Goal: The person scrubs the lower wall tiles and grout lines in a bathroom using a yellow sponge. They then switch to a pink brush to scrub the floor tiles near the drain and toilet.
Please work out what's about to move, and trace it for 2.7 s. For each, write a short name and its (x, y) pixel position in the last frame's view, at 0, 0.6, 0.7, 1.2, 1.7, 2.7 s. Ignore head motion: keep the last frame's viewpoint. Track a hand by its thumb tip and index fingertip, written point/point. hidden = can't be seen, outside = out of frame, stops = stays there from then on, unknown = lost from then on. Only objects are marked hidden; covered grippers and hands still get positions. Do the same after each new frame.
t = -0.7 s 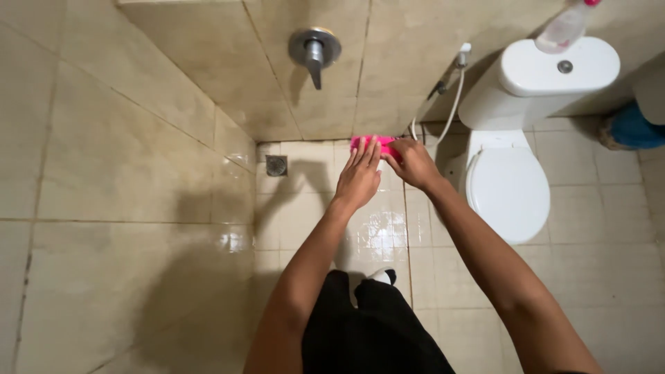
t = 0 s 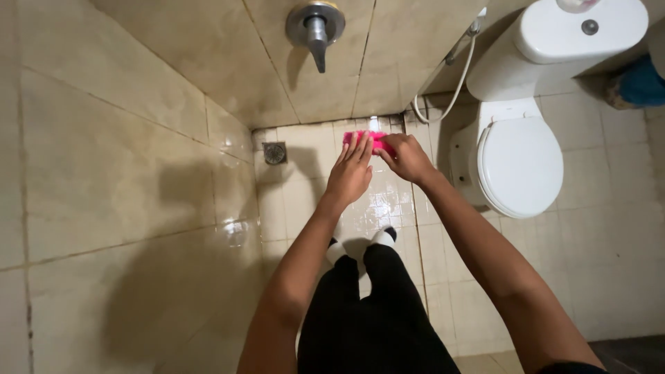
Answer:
pink scrub brush: (369, 142) (355, 155) (353, 159) (340, 176) (333, 178) (326, 165)
left hand: (371, 168)/(370, 138) (358, 178)/(356, 152) (357, 181)/(354, 156) (343, 190)/(340, 173) (336, 190)/(335, 177) (330, 175)/(330, 162)
right hand: (377, 152)/(379, 144) (362, 163)/(366, 159) (359, 167)/(362, 161) (344, 180)/(345, 175) (338, 182)/(336, 175) (332, 167)/(330, 162)

